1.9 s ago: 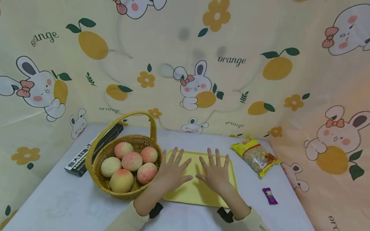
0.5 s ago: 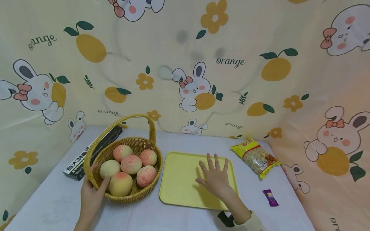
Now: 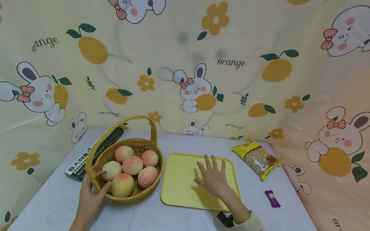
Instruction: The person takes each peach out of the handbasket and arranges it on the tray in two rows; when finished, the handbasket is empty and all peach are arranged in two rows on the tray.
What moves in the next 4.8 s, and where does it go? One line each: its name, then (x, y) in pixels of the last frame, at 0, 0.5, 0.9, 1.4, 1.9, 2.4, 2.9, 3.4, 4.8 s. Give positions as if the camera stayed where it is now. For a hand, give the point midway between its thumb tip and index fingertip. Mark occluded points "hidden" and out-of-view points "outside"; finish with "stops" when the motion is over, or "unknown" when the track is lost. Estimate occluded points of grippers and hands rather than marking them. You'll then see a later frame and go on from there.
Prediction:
pink and cream speckled peach: (132, 165) (132, 165) (132, 165) (132, 165) (132, 165) (131, 166) (131, 166) (131, 166) (164, 151)
right hand: (200, 171) (189, 165) (178, 163) (157, 157) (141, 158) (130, 163) (128, 165) (129, 167) (164, 149)

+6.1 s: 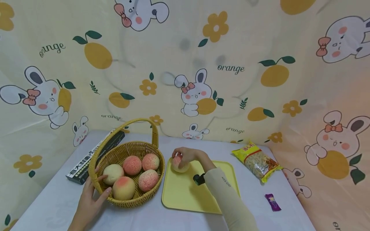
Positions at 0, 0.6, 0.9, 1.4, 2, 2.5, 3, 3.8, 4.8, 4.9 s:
pink speckled peach: (150, 162) (150, 162) (150, 162) (150, 162) (150, 163) (150, 163) (151, 163) (149, 161) (175, 149) (182, 148)
right hand: (180, 163) (177, 159) (169, 154) (148, 153) (148, 161) (149, 163) (150, 164) (148, 163) (175, 150) (182, 150)

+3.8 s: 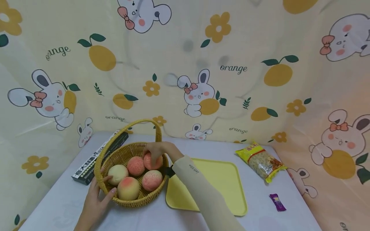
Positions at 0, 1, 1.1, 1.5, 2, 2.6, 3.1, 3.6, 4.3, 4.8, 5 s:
pink speckled peach: (153, 161) (178, 149) (185, 148) (202, 155) (205, 162) (206, 165) (207, 168) stops
right hand: (152, 163) (178, 150) (185, 150) (202, 157) (205, 164) (207, 167) (208, 169) (206, 169) (196, 159) (161, 167) (154, 172)

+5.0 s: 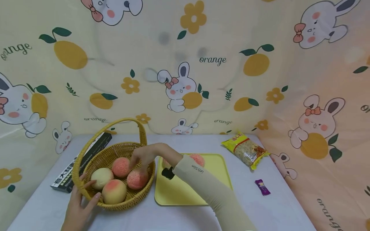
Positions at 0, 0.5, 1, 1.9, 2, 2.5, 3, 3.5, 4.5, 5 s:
pink speckled peach: (137, 179) (137, 179) (137, 179) (138, 181) (138, 180) (148, 148) (193, 136) (210, 142) (216, 163) (216, 163)
right hand: (139, 172) (131, 180) (135, 183) (139, 183) (139, 181) (149, 146) (194, 134) (212, 140) (218, 160) (218, 161)

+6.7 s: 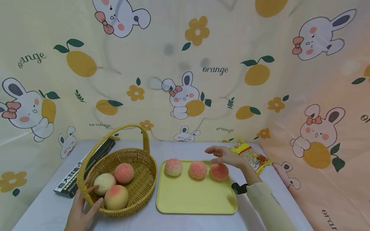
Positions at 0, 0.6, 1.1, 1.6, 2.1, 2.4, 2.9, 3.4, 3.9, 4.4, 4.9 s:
right hand: (211, 156) (184, 153) (151, 158) (130, 161) (121, 164) (122, 165) (122, 165) (123, 165) (125, 165) (128, 167) (125, 172)

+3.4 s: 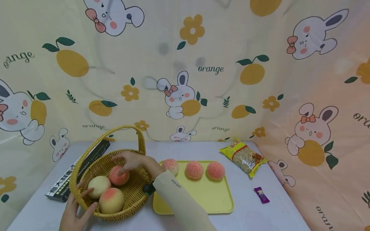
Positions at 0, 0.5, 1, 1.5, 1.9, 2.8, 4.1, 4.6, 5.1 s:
right hand: (118, 167) (120, 166) (123, 169) (121, 174) (119, 171) (120, 175) (118, 173) (115, 172) (116, 168)

